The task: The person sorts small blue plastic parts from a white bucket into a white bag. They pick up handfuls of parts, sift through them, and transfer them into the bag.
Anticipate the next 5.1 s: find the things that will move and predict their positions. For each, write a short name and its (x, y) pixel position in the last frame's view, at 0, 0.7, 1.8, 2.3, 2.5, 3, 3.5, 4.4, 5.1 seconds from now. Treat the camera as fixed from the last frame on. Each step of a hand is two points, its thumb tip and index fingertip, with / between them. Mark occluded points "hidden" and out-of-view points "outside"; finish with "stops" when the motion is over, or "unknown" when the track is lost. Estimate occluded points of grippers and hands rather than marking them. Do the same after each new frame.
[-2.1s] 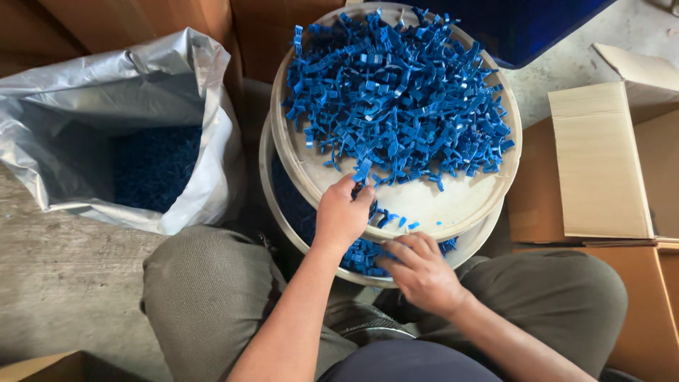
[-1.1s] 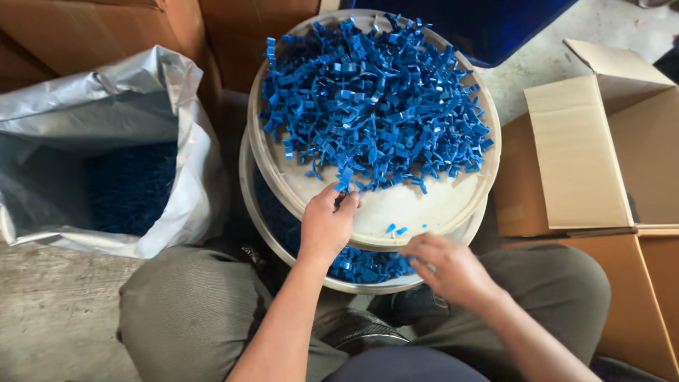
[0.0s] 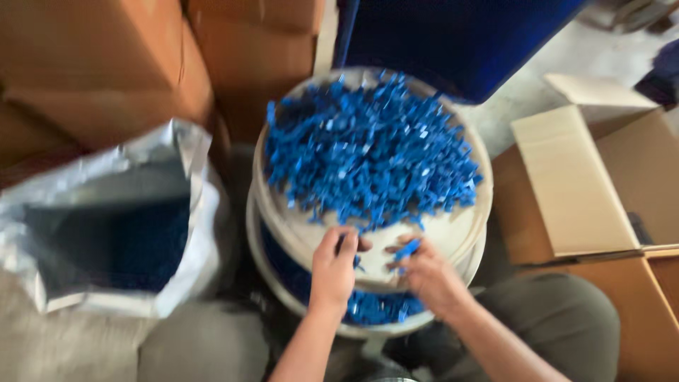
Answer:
left hand: (356, 233)/(362, 233) (349, 232)/(350, 232) (353, 254)/(354, 251) (363, 268)/(361, 267) unknown
right hand: (406, 259)/(399, 239) (409, 242)/(393, 221) (379, 228)/(367, 199) (364, 229)/(358, 200) (365, 220)/(359, 196) (362, 206)/(364, 191) (400, 258)/(394, 234) (417, 260)/(411, 247) (403, 236)/(415, 239)

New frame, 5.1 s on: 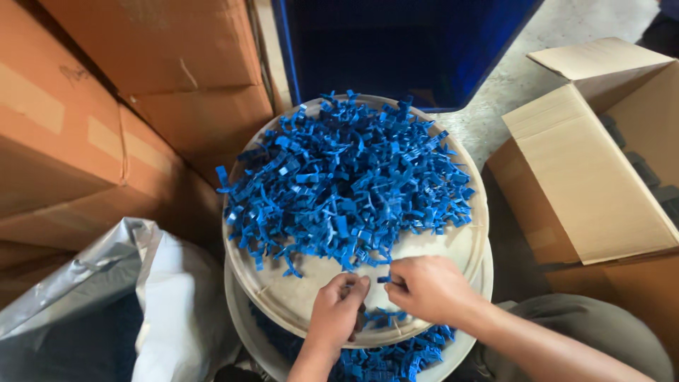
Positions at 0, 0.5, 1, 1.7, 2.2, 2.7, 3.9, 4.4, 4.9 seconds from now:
left hand: (366, 282)/(366, 293) (370, 298)/(363, 309) (366, 314)/(363, 315) (322, 270)/(334, 274) (336, 276)/(341, 286) (311, 263)/(310, 265) (343, 272)/(341, 267) (346, 280)/(348, 276) (350, 283)/(351, 279)
right hand: (392, 289)/(406, 289) (381, 331)/(385, 321) (373, 317)/(370, 301) (370, 270)/(362, 240) (370, 269)/(364, 257) (382, 279)/(389, 264) (400, 271)/(420, 263) (381, 264)/(365, 245) (374, 279)/(381, 276)

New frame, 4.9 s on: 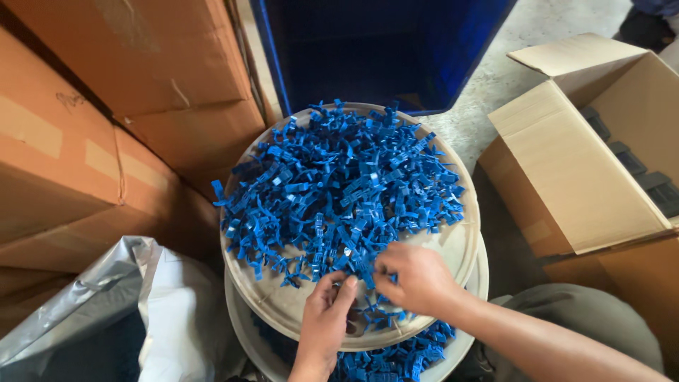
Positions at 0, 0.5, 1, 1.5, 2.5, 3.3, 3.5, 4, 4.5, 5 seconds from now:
left hand: (353, 285)/(354, 281) (348, 283)/(347, 282) (338, 281)/(341, 273) (354, 292)/(355, 299) (355, 283)/(357, 295) (355, 309)/(351, 300) (355, 298)/(359, 301) (361, 278)/(364, 289) (360, 311)/(357, 296) (368, 298)/(357, 311)
right hand: (376, 280)/(383, 277) (390, 319)/(402, 311) (371, 285)/(368, 258) (377, 317)/(367, 304) (381, 284)/(381, 272) (378, 267)/(371, 258) (384, 268)/(383, 261) (379, 292)/(378, 284) (383, 301)/(371, 282) (396, 269)/(400, 263)

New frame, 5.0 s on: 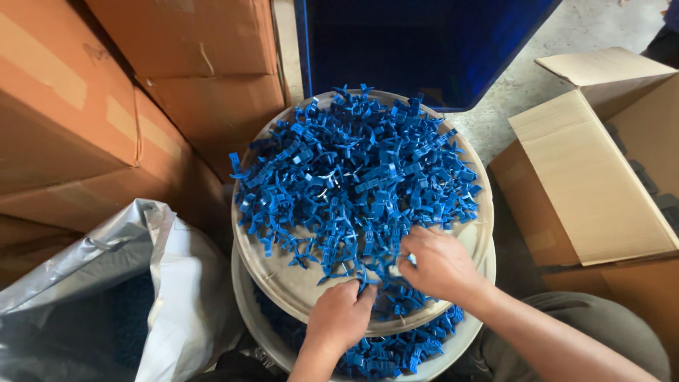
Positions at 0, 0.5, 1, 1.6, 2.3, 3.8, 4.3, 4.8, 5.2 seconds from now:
left hand: (373, 288)/(361, 300) (377, 278)/(372, 285) (358, 304)/(358, 284) (357, 304)/(359, 294) (383, 278)/(377, 287) (381, 284)/(378, 296) (379, 286)/(377, 279) (380, 309)/(373, 308) (355, 275)/(363, 282)
right hand: (403, 262)/(408, 257) (383, 285)/(379, 271) (396, 280)/(409, 267) (405, 263)/(411, 259) (393, 298)/(399, 291) (406, 275)/(404, 268) (403, 295)/(409, 291) (381, 304)/(383, 297) (402, 283)/(399, 271)

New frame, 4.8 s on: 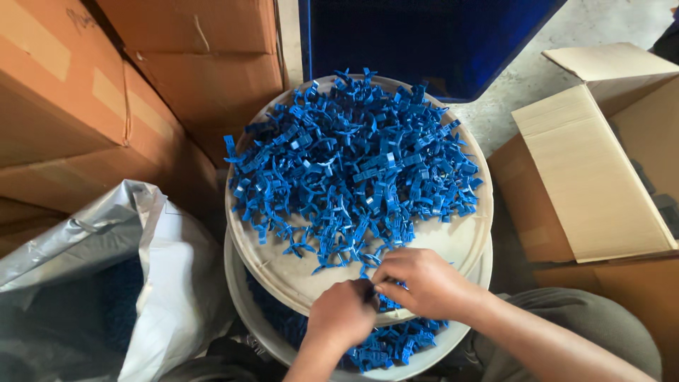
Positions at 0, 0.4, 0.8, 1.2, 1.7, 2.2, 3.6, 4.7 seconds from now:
handful of small blue plastic parts: hidden (347, 294) (297, 289) hidden hidden hidden hidden hidden
left hand: (377, 298)/(370, 297) (354, 263)/(361, 271) (291, 248)/(300, 249) (54, 284)/(5, 294) (356, 266)/(364, 262) (330, 288)/(331, 285) (354, 305)/(354, 281) (363, 280)/(362, 282)
right hand: (380, 293)/(381, 286) (400, 273)/(398, 261) (355, 243)/(352, 231) (393, 223)/(394, 211) (398, 285)/(395, 275) (414, 270)/(416, 264) (383, 297)/(390, 273) (376, 281)/(376, 274)

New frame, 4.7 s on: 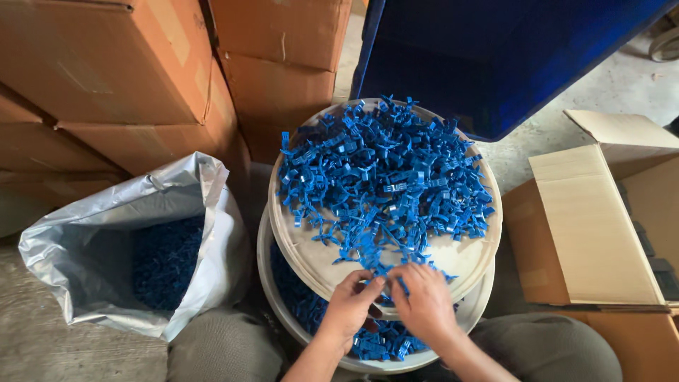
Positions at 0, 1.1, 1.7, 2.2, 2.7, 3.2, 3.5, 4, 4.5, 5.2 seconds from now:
left hand: (378, 283)/(376, 285) (340, 256)/(352, 263) (379, 269)/(385, 278) (374, 298)/(370, 276) (341, 270)/(343, 264) (377, 274)/(375, 280) (370, 284)/(370, 269) (348, 260)/(344, 265) (374, 269)/(371, 277) (369, 279)/(364, 284)
right hand: (392, 283)/(393, 277) (376, 259)/(369, 250) (389, 291)/(386, 277) (407, 291)/(409, 270) (353, 268)/(357, 262) (382, 298)/(384, 292) (394, 297)/(396, 291) (368, 250)/(370, 238) (392, 285)/(399, 281) (395, 294)/(400, 290)

